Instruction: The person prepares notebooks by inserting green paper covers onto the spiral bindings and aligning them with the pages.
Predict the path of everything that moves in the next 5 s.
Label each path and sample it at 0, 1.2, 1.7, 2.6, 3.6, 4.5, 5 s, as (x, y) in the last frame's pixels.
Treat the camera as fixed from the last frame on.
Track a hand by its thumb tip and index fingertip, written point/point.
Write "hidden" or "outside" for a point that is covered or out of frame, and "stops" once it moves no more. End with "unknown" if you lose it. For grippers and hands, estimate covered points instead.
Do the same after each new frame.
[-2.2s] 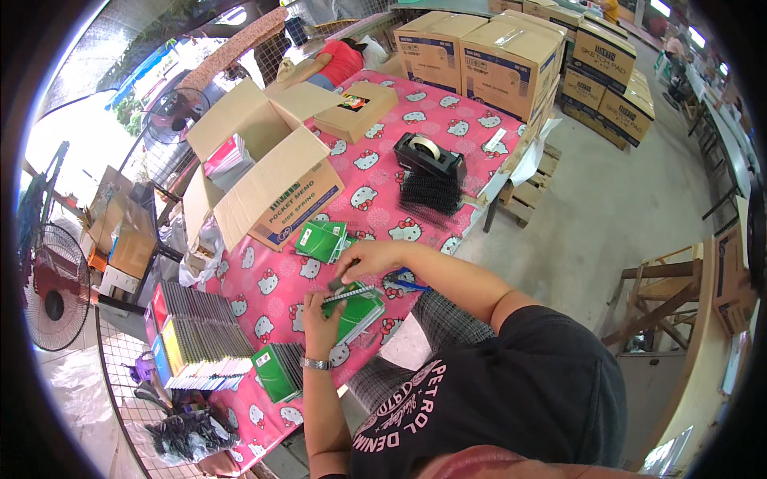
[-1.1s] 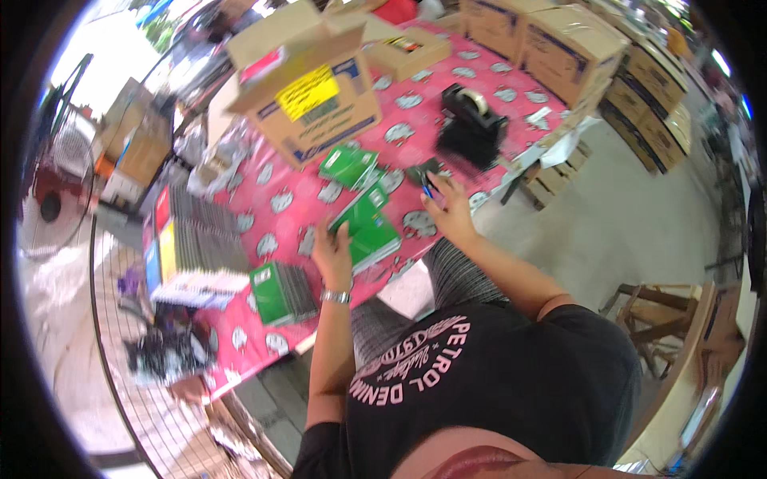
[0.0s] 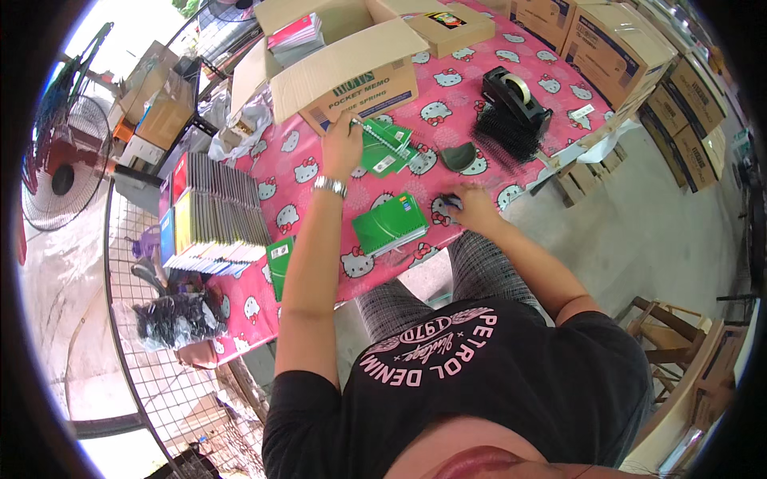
blue-handled pliers: (451, 201) hidden (456, 213) (456, 213) (456, 213) (455, 215) (385, 239)
dark green rubber pad: (458, 156) (458, 156) (458, 156) (426, 162) (396, 193) (450, 169) (450, 169)
green pocket notebook: (382, 135) (368, 142) stops
green pocket notebook: (389, 223) (395, 215) (400, 215) (392, 219) (389, 220) (386, 196) (386, 196)
black spiral coil: hidden (417, 195) (408, 199) (386, 211) (388, 209) (379, 185) (378, 188)
left hand: (359, 127)/(356, 118) (381, 216)/(386, 202) (392, 213)/(388, 200) (390, 220)/(379, 207) (378, 217)/(369, 203) (357, 210)/(355, 206) (361, 223)/(355, 215)
right hand: (448, 207)/(448, 189) (423, 203)/(415, 191) (422, 205)/(402, 195) (427, 155)/(413, 155) (400, 200)/(385, 195) (456, 225)/(461, 196) (392, 251)/(383, 218)

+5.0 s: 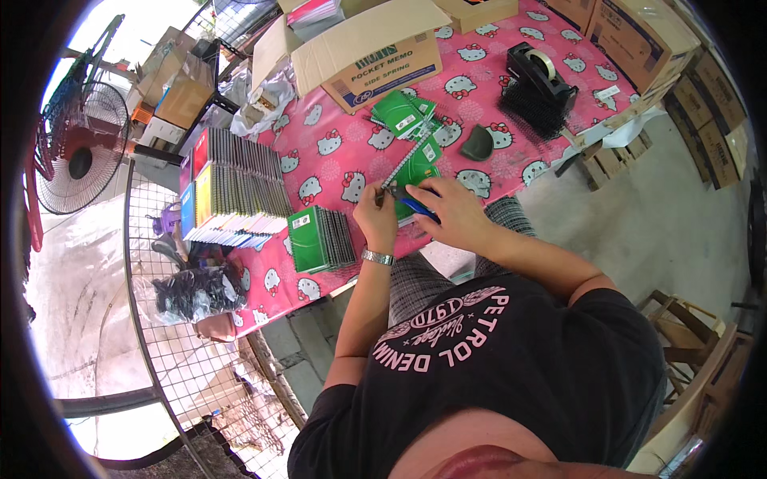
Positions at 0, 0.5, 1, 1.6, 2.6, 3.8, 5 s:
blue-handled pliers: (412, 204) (466, 178) (484, 179) stops
dark green rubber pad: (477, 144) (477, 144) (477, 144) (477, 144) (471, 151) (451, 149) (483, 137)
green pocket notebook: (415, 164) (390, 113) (403, 109) stops
green pocket notebook: (418, 196) (418, 196) (432, 183) (429, 185) (430, 181) (426, 183) (424, 190)
black spiral coil: hidden hidden hidden (438, 164) hidden (423, 176) hidden
left hand: (388, 191)/(383, 183) (378, 126)/(373, 128) (437, 195)/(428, 184) (417, 181)/(415, 170) (426, 187)/(419, 177) (426, 185)/(412, 171) (410, 180)/(405, 170)
right hand: (418, 218)/(411, 185) (463, 191)/(465, 171) (516, 123)/(519, 119) (451, 168)/(438, 158) (470, 155)/(468, 134) (455, 148)/(424, 155) (425, 178)/(421, 165)

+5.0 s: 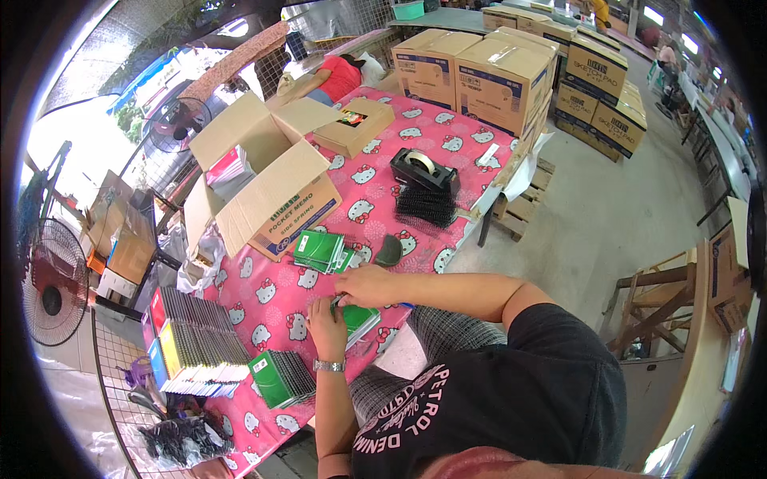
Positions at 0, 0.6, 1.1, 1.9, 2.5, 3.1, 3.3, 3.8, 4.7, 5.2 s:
blue-handled pliers: (393, 288) (393, 288) (393, 288) (393, 288) (393, 288) (395, 295) (406, 269) (357, 336) (388, 268) (406, 273)
dark green rubber pad: (388, 250) (388, 250) (384, 255) (354, 291) (387, 254) (391, 248) stops
green pocket notebook: (352, 313) (351, 319) (350, 308) (354, 315) (348, 298) (342, 300) (348, 296) (347, 294) (323, 312) (337, 340)
black spiral coil: hidden hidden (348, 308) (355, 309) (338, 293) (329, 293) (336, 290) (338, 286) (311, 299) (323, 326)
left hand: (340, 308)/(334, 300) (343, 312)/(336, 307) (347, 315)/(336, 306) (349, 318)/(337, 308) (326, 312)/(323, 310) (318, 315)/(319, 314) (326, 310)/(321, 305) (328, 324)/(327, 316) (308, 324)/(302, 319) (308, 347)/(300, 341)
right hand: (352, 302)/(345, 292) (348, 310)/(349, 302) (390, 270)/(378, 249) (360, 290)/(336, 292) (387, 270)/(385, 243) (399, 307)/(396, 280) (395, 285)/(398, 260) (369, 343)/(345, 314) (387, 288)/(390, 256) (498, 29)/outside

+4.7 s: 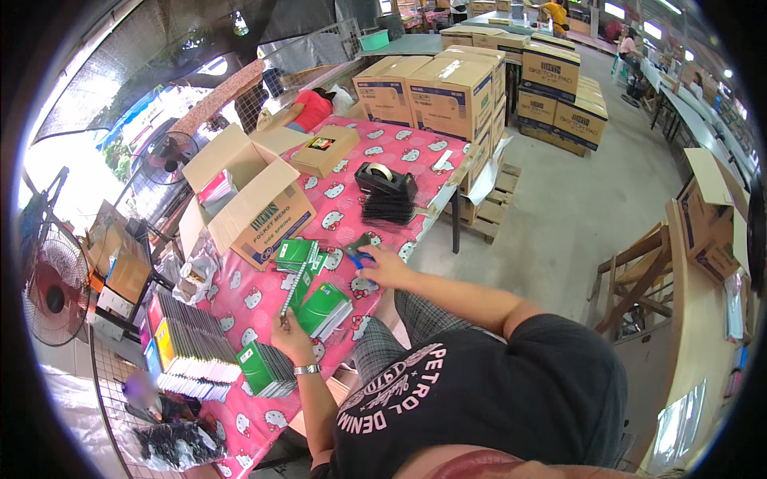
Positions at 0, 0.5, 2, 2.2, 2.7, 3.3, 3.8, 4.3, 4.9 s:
blue-handled pliers: (357, 256) (377, 266) stops
green pocket notebook: (300, 289) (321, 301) (316, 87) (281, 143) (269, 236) (268, 245) stops
black spiral coil: (292, 289) (301, 306) hidden hidden hidden hidden hidden hidden hidden
left hand: (290, 311)/(286, 307) (288, 325)/(281, 321) (487, 323)/(514, 265) (516, 249)/(511, 236) (558, 242)/(533, 205) (354, 314)/(342, 304) (321, 301)/(318, 291) (329, 292)/(323, 289) (332, 291)/(325, 282)
right hand: (359, 276)/(360, 248) (410, 44)/(436, 3) (357, 71)/(336, 52) (316, 117)/(303, 103) (297, 232)/(298, 224) (395, 224)/(394, 218) (348, 255)/(340, 252) (349, 271)/(334, 272) (344, 284)/(326, 270)

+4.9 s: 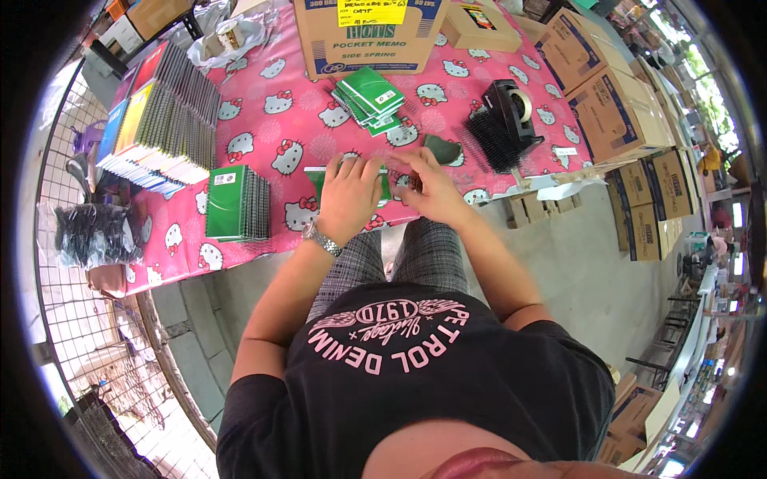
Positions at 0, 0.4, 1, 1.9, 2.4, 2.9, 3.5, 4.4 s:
blue-handled pliers: (437, 184) (437, 184) (437, 184) (437, 184) (437, 184) (437, 184) (364, 182) (338, 187)
dark green rubber pad: (442, 148) (432, 146) (410, 141) (397, 160) (379, 147) (440, 143) stops
green pocket notebook: (357, 180) (356, 176) (363, 178) (357, 180) (353, 179) (353, 163) (351, 163) (351, 148)
black spiral coil: (393, 169) (383, 170) (369, 172) (367, 174) (358, 167) (356, 152) (353, 148) (350, 136)
left hand: (379, 178)/(380, 163) (380, 184)/(379, 171) (373, 185)/(363, 167) (364, 185)/(355, 164) (344, 177)/(338, 159) (329, 168)/(325, 160) (329, 168)/(323, 159) (323, 167)/(323, 156)
right hand: (399, 183)/(393, 153) (417, 146)/(432, 135) (422, 154)/(397, 133) (417, 165)/(382, 156) (374, 167)/(357, 150) (422, 186)/(424, 160) (364, 204)/(373, 172) (348, 203)/(349, 164)

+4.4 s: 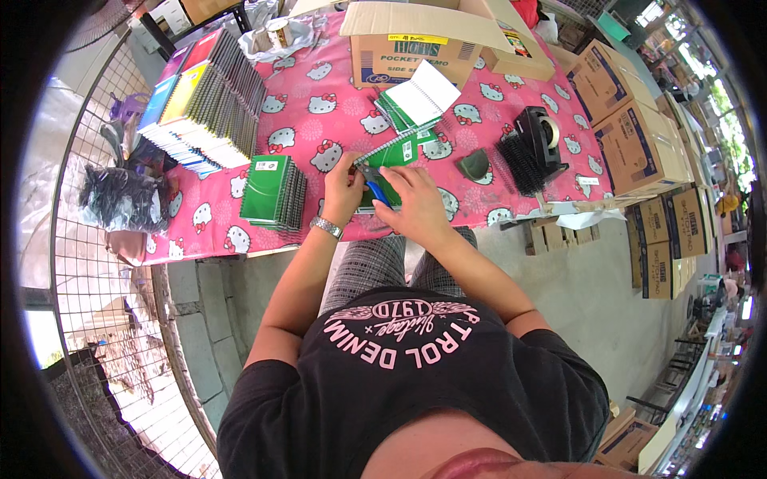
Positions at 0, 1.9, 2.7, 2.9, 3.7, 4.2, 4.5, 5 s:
blue-handled pliers: (375, 188) (442, 192) stops
dark green rubber pad: (473, 164) (473, 164) (473, 164) (473, 164) (473, 164) (470, 166) (435, 185) (437, 174)
green pocket notebook: (391, 153) (406, 99) stops
green pocket notebook: (384, 196) (384, 196) (394, 187) (395, 187) (384, 184) (396, 186) (400, 191) (403, 190)
black spiral coil: hidden hidden (446, 177) (442, 179) (435, 177) (417, 183) (407, 186) (410, 186)
left hand: (360, 170)/(362, 159) (390, 117)/(381, 113) (389, 188)/(399, 174) (403, 183)/(403, 171) (420, 191)/(422, 176) (414, 191)/(413, 176) (407, 199)/(403, 179) (407, 197)/(402, 177)
right hand: (381, 204)/(387, 168) (497, 147)/(500, 143) (442, 182)/(438, 169) (432, 183)/(428, 170) (434, 193)/(434, 172) (469, 175)/(475, 161) (452, 194)/(430, 177) (453, 186)/(427, 171)

